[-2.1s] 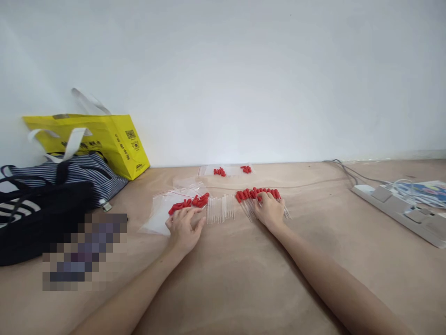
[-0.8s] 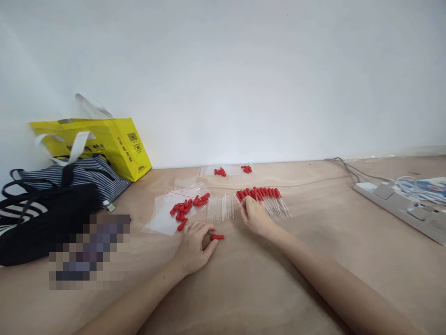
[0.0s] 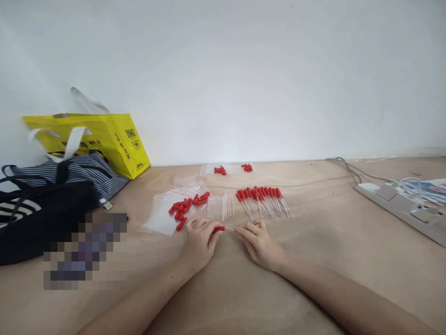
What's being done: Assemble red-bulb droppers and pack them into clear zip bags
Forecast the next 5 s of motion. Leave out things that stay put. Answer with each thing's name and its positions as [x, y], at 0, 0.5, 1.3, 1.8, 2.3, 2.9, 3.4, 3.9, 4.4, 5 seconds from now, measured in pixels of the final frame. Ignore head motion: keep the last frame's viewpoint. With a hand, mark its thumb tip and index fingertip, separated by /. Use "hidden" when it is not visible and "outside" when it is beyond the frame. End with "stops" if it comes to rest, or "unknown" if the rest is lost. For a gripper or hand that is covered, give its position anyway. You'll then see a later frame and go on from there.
red rubber bulb: [219, 229] [223, 236] [225, 239] [223, 239] [234, 204] [235, 196] stops
clear glass dropper tube: [234, 229] [235, 237] [234, 241] [237, 237] [243, 214] hidden hidden hidden [243, 210] [243, 210]
red rubber bulb: hidden hidden hidden hidden [207, 194] [207, 194] [207, 194] [207, 191] [218, 234] [218, 233]
clear glass dropper tube: hidden hidden hidden hidden hidden hidden [230, 207] [239, 205] [242, 228] [237, 234]
left hand: [220, 230]/[223, 230] [223, 237]/[227, 239] [227, 240]/[229, 243] [225, 240]/[228, 243] [212, 224]/[209, 209] [202, 219]/[200, 210] [207, 191]/[203, 195] [205, 193]/[205, 195] [218, 236]/[219, 237] [220, 235]/[222, 234]
right hand: [243, 237]/[232, 231] [247, 240]/[235, 238] [242, 241]/[234, 242] [245, 238]/[238, 240] [246, 219]/[241, 217] [238, 204]/[238, 205] [232, 204]/[235, 206] [241, 205]/[240, 206] [252, 231]/[242, 229] [245, 236]/[239, 236]

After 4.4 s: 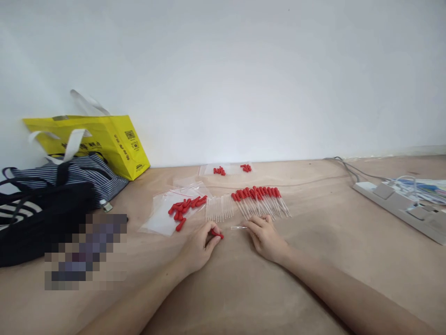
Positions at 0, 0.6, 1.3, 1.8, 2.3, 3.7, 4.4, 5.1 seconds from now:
red rubber bulb: [217, 234] [217, 232] [217, 233] [221, 242] [220, 239] [237, 192] stops
clear glass dropper tube: [240, 227] [236, 234] [232, 235] [233, 240] [234, 237] hidden hidden hidden
red rubber bulb: hidden hidden hidden hidden hidden hidden [202, 200] [217, 230]
clear glass dropper tube: hidden hidden hidden hidden hidden hidden [226, 208] [248, 220]
left hand: [217, 236]/[218, 237] [219, 235]/[221, 233] [219, 233]/[222, 234] [224, 242]/[227, 244] [226, 242]/[228, 240] [199, 218]/[197, 212] [201, 201]/[201, 204] [212, 233]/[223, 225]
right hand: [250, 230]/[241, 228] [244, 236]/[238, 236] [240, 240]/[232, 241] [247, 241]/[236, 241] [241, 236]/[234, 238] [239, 201]/[240, 202] [230, 204]/[233, 204] [254, 226]/[251, 226]

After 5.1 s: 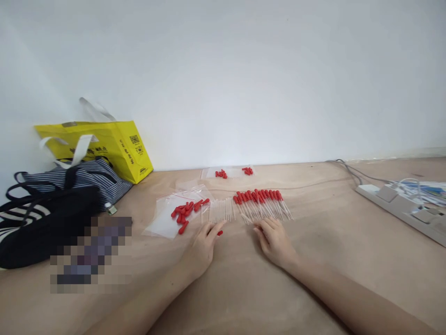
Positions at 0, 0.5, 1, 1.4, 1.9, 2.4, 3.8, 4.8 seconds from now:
red rubber bulb: [220, 233] [222, 243] [223, 235] [221, 233] [221, 232] [219, 237] [220, 244] [232, 209]
clear glass dropper tube: [251, 222] [242, 232] [241, 232] [240, 232] [238, 232] [233, 239] [236, 241] [243, 216]
left hand: [215, 236]/[226, 227] [222, 247]/[227, 236] [223, 239]/[225, 235] [225, 237]/[221, 237] [222, 235]/[227, 232] [224, 237]/[226, 238] [226, 245]/[227, 245] [217, 231]/[215, 212]
right hand: [257, 229]/[253, 229] [250, 236]/[251, 239] [252, 234]/[244, 235] [249, 236]/[243, 237] [248, 237]/[241, 237] [243, 245]/[235, 243] [244, 241]/[240, 243] [249, 221]/[246, 223]

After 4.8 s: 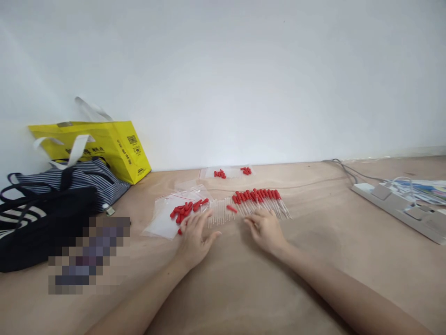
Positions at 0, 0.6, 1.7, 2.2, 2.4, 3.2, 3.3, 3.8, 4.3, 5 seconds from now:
red rubber bulb: [231, 208] [248, 192] stops
red rubber bulb: hidden hidden [215, 234] [222, 240] [221, 238] [223, 237] [223, 237] [226, 243] [222, 243] [235, 197]
clear glass dropper tube: hidden hidden [238, 208] [239, 234] [238, 237] [235, 239] [235, 240] [234, 244] [236, 242] [241, 209]
left hand: [217, 231]/[214, 211] [198, 222]/[195, 212] [211, 237]/[215, 235] [222, 241]/[225, 241] [221, 239]/[224, 241] [224, 238]/[227, 240] [224, 238]/[227, 241] [227, 245]/[230, 249] [225, 246]/[226, 246] [197, 220]/[193, 209]
right hand: [248, 220]/[245, 222] [252, 201]/[252, 202] [245, 213]/[246, 213] [247, 237]/[249, 235] [245, 235]/[247, 238] [241, 243]/[237, 246] [241, 243]/[237, 247] [239, 244]/[236, 249] [244, 241]/[239, 243] [242, 209]/[240, 209]

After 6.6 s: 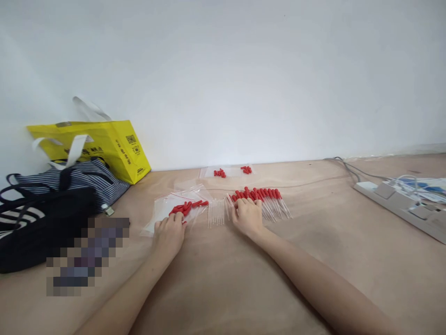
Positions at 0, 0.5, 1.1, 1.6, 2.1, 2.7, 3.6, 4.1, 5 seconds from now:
red rubber bulb: [200, 232] [217, 239] [221, 237] [224, 245] [225, 247] [223, 249] [231, 197] stops
clear glass dropper tube: [231, 202] [246, 230] [235, 237] [236, 244] [235, 245] [236, 247] hidden hidden hidden
clear glass dropper tube: hidden hidden hidden hidden hidden hidden hidden [226, 211] [248, 227]
left hand: [184, 223]/[183, 220] [216, 239]/[220, 233] [223, 239]/[225, 241] [225, 244]/[228, 248] [228, 246]/[231, 248] [228, 250]/[231, 254] [195, 222]/[191, 220] [183, 218]/[181, 216] [216, 235]/[221, 238]
right hand: [234, 206]/[236, 209] [257, 236]/[246, 234] [243, 240]/[238, 242] [245, 244]/[239, 248] [240, 246]/[236, 250] [240, 245]/[237, 249] [237, 204]/[238, 206] [233, 205]/[234, 207] [265, 232]/[253, 231]

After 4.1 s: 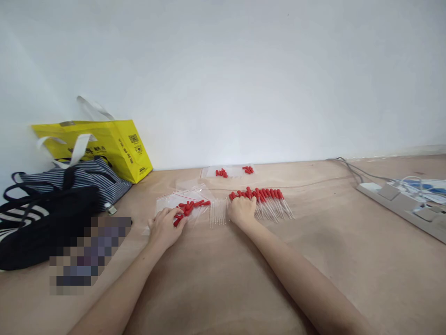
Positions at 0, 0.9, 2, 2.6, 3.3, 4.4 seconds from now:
red rubber bulb: hidden [218, 234] [225, 237] [226, 249] stops
clear glass dropper tube: [228, 210] [250, 227] [238, 239] [240, 247] stops
left hand: [185, 217]/[183, 215] [218, 234]/[223, 237] [232, 241]/[230, 239] [231, 250]/[234, 251] [231, 251]/[235, 252] [228, 252]/[235, 248]
right hand: [235, 205]/[236, 207] [267, 232]/[255, 231] [248, 247]/[242, 249] [252, 248]/[245, 250] [246, 249]/[239, 252] [248, 248]/[244, 254]

